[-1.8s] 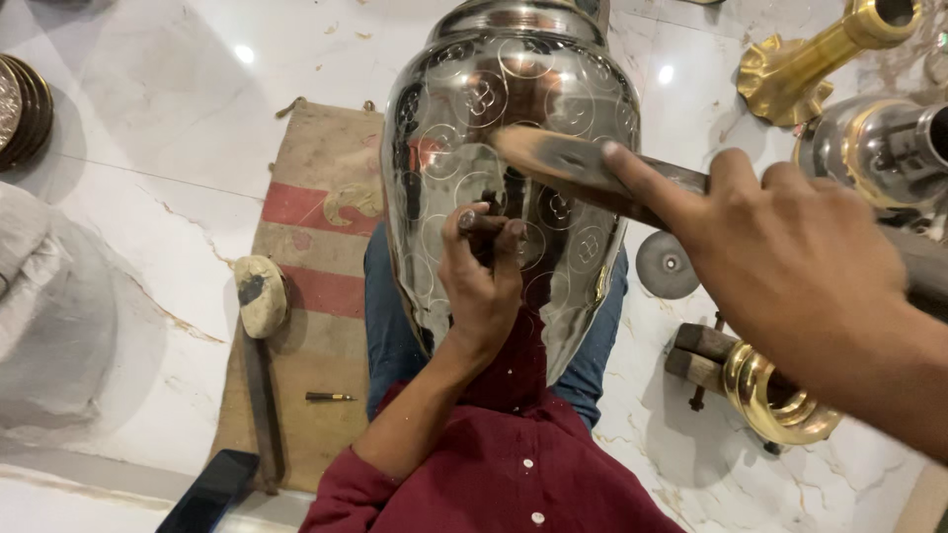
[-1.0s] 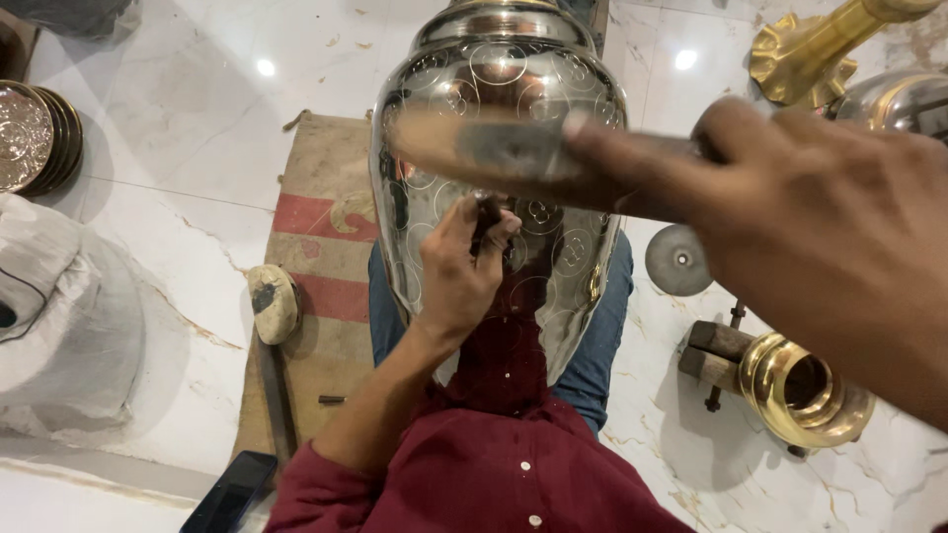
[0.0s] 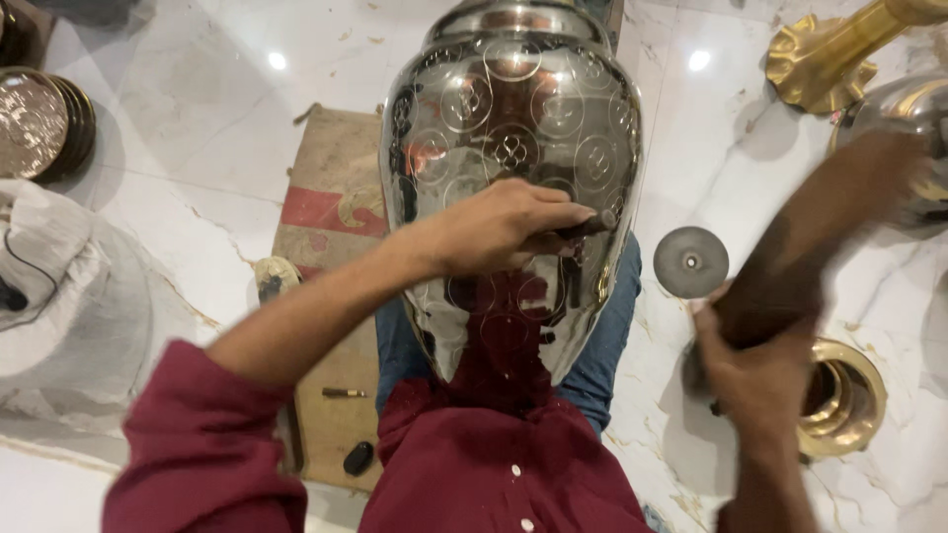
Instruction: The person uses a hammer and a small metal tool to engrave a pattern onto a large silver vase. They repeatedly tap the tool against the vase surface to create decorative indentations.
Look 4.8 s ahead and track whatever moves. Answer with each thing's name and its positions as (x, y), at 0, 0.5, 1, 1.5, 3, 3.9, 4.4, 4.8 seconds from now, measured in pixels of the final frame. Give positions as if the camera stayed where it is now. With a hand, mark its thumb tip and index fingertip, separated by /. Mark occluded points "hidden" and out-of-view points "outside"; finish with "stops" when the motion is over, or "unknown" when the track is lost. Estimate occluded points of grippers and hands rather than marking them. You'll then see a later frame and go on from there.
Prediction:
flat wooden mallet: (792, 266) (683, 346) (665, 269) (651, 260) (690, 325) (515, 193) (742, 303) (655, 339)
small metal engraving chisel: (581, 227) (587, 227) (360, 185) hidden (547, 216) (444, 246) (514, 188) (563, 232)
left hand: (564, 250)/(600, 219) (583, 232)/(624, 225) (390, 154)/(394, 154) (412, 179)/(416, 156) (528, 245)/(570, 202) (468, 229)/(443, 205) (531, 211)/(548, 176) (534, 253)/(591, 220)
right hand: (702, 299)/(807, 262) (649, 362)/(703, 343) (626, 271)/(663, 243) (631, 250)/(630, 230) (687, 368)/(697, 290) (543, 224)/(433, 142) (690, 329)/(781, 242) (636, 370)/(682, 304)

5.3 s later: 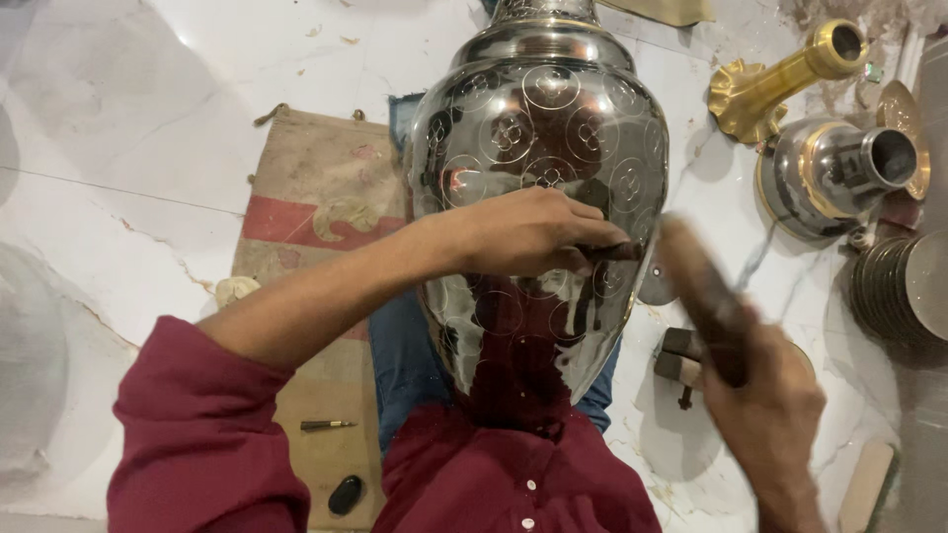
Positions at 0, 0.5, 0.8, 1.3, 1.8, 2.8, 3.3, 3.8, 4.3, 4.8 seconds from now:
flat wooden mallet: (726, 329) (729, 228) (599, 213) (720, 192) (709, 211) (797, 328) (751, 321) (783, 287) (632, 240) (730, 229)
small metal engraving chisel: (610, 250) (530, 224) (498, 266) (499, 249) (508, 253) (607, 249) (595, 247) (586, 247) (491, 273) (506, 254)
left hand: (586, 275)/(632, 240) (553, 242)/(543, 200) (527, 249)/(511, 231) (528, 245)/(500, 233) (539, 240)/(520, 232) (587, 268)/(624, 238) (576, 274)/(619, 233) (569, 275)/(607, 236) (521, 262)/(504, 249) (530, 257)/(506, 234)
right hand: (711, 354)/(746, 316) (758, 252)/(680, 191) (644, 237)/(548, 183) (732, 216)/(641, 152) (698, 213)/(587, 172) (717, 335)/(757, 316) (706, 336)/(736, 314) (717, 327)/(783, 269) (666, 260)/(570, 208) (733, 237)/(645, 179)

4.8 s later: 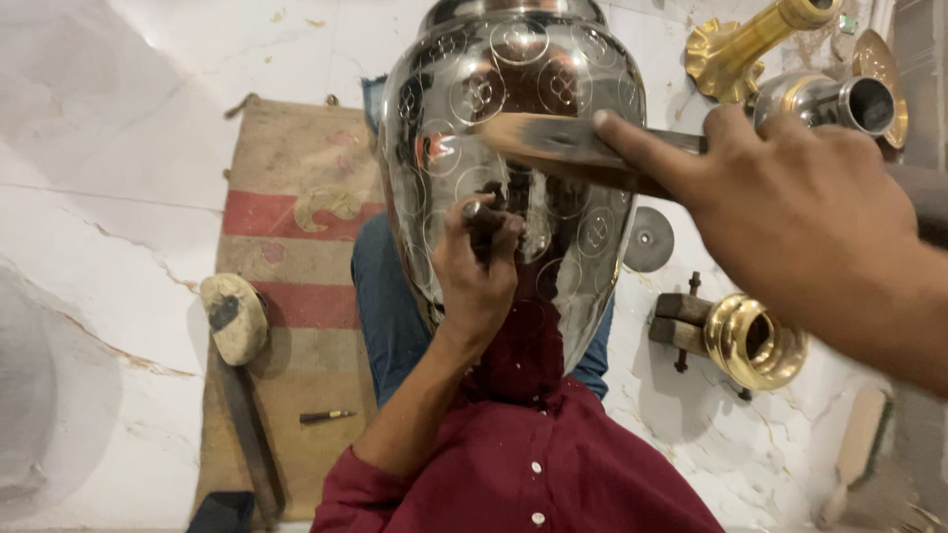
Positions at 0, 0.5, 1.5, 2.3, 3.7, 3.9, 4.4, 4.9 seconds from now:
flat wooden mallet: (711, 170) (706, 170) (744, 338) (785, 303) (604, 171) (642, 180) (561, 146) (701, 133)
small metal engraving chisel: (489, 221) (495, 226) (600, 269) (590, 227) (471, 254) (458, 258) (487, 226) (504, 205)
left hand: (513, 221)/(487, 200) (521, 216)/(510, 210) (567, 277)/(618, 268) (561, 249)/(611, 216) (495, 231)/(472, 215) (485, 229)/(462, 222) (513, 216)/(482, 206) (533, 205)/(520, 185)
right hand: (714, 179)/(623, 128) (692, 190)/(606, 140) (661, 326)/(690, 318) (707, 297)/(747, 279) (625, 197)/(511, 172) (648, 177)/(539, 153) (614, 184)/(511, 85) (715, 144)/(631, 109)

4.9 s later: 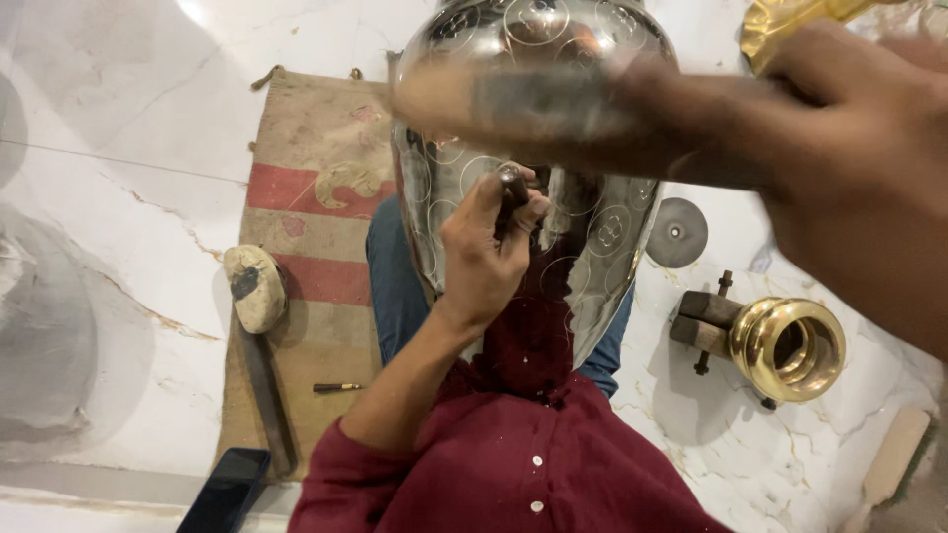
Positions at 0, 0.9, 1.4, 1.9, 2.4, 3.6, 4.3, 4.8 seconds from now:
flat wooden mallet: (726, 133) (764, 319) (670, 313) (705, 310) (712, 323) (661, 321) (720, 395) (720, 395)
small metal engraving chisel: (510, 198) (618, 232) (620, 214) (611, 234) (601, 235) (360, 325) (468, 187) outside
left hand: (541, 199)/(527, 177) (592, 254)/(637, 226) (590, 241)/(643, 198) (579, 250)/(630, 225) (571, 244)/(624, 224) (378, 285)/(397, 274) (765, 407)/(826, 386) outside
right hand: (741, 146)/(648, 103) (694, 331)/(747, 304) (645, 342)/(710, 296) (696, 322)/(747, 294) (688, 314)/(722, 302) (647, 265)/(656, 234) outside unknown

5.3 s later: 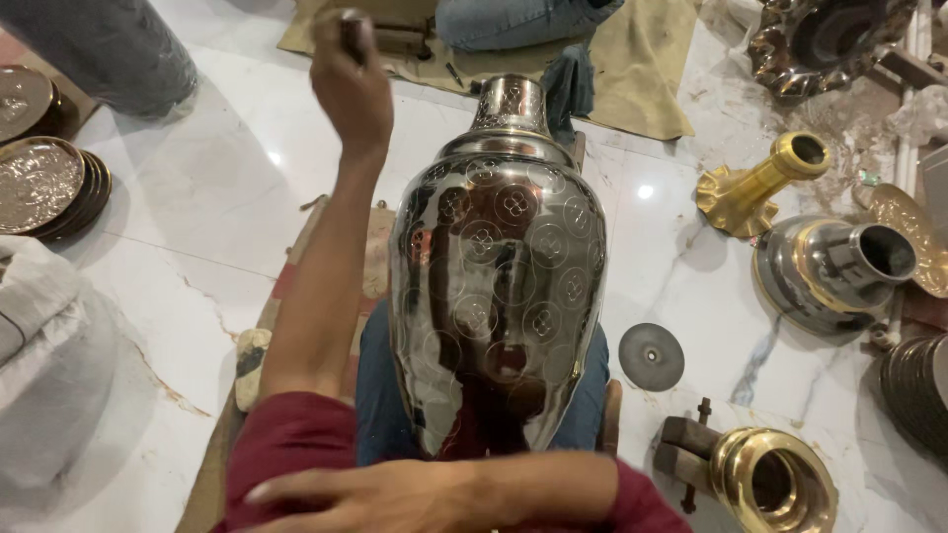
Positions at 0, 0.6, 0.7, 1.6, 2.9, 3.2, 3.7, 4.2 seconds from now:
flat wooden mallet: (610, 437) (602, 458) (601, 454) (650, 368) (698, 289) (690, 343) (694, 360) (689, 313)
small metal engraving chisel: (353, 36) (297, 342) (320, 307) (565, 267) (536, 262) (566, 230) (577, 278) (565, 260)
left hand: outside (327, 335)/(310, 330) (353, 306)/(337, 304) (549, 295)/(586, 257) (539, 283)/(551, 258) (561, 264)/(585, 227) (548, 286)/(597, 270) (548, 282)/(577, 257)
right hand: outside (585, 441)/(619, 449) (570, 435)/(605, 431) (650, 417)/(661, 343) (705, 327)/(680, 258) (642, 383)/(702, 331) (640, 383)/(694, 350) (663, 346)/(720, 293)

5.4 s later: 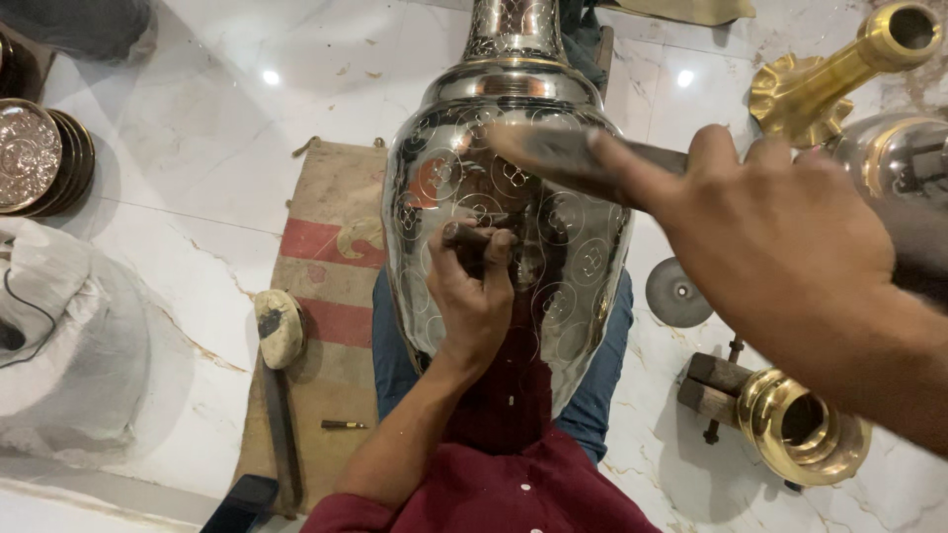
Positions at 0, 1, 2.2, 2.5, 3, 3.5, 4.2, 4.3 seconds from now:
flat wooden mallet: (718, 192) (753, 250) (722, 306) (741, 279) (599, 225) (704, 232) (687, 213) (699, 211)
small metal engraving chisel: (474, 240) (559, 216) (579, 235) (572, 239) (476, 264) (488, 240) (509, 238) (525, 233)
left hand: (503, 236)/(477, 224) (556, 238)/(571, 204) (558, 261)/(600, 219) (551, 262)/(577, 232) (508, 254)/(491, 242) (512, 249)/(490, 224) (535, 244)/(524, 228) (541, 249)/(533, 215)
right hand: (711, 201)/(621, 141) (742, 272)/(737, 182) (706, 318)/(753, 266) (692, 315)/(760, 248) (676, 283)/(577, 208) (695, 237)/(615, 171) (696, 238)/(637, 145) (732, 243)/(671, 174)

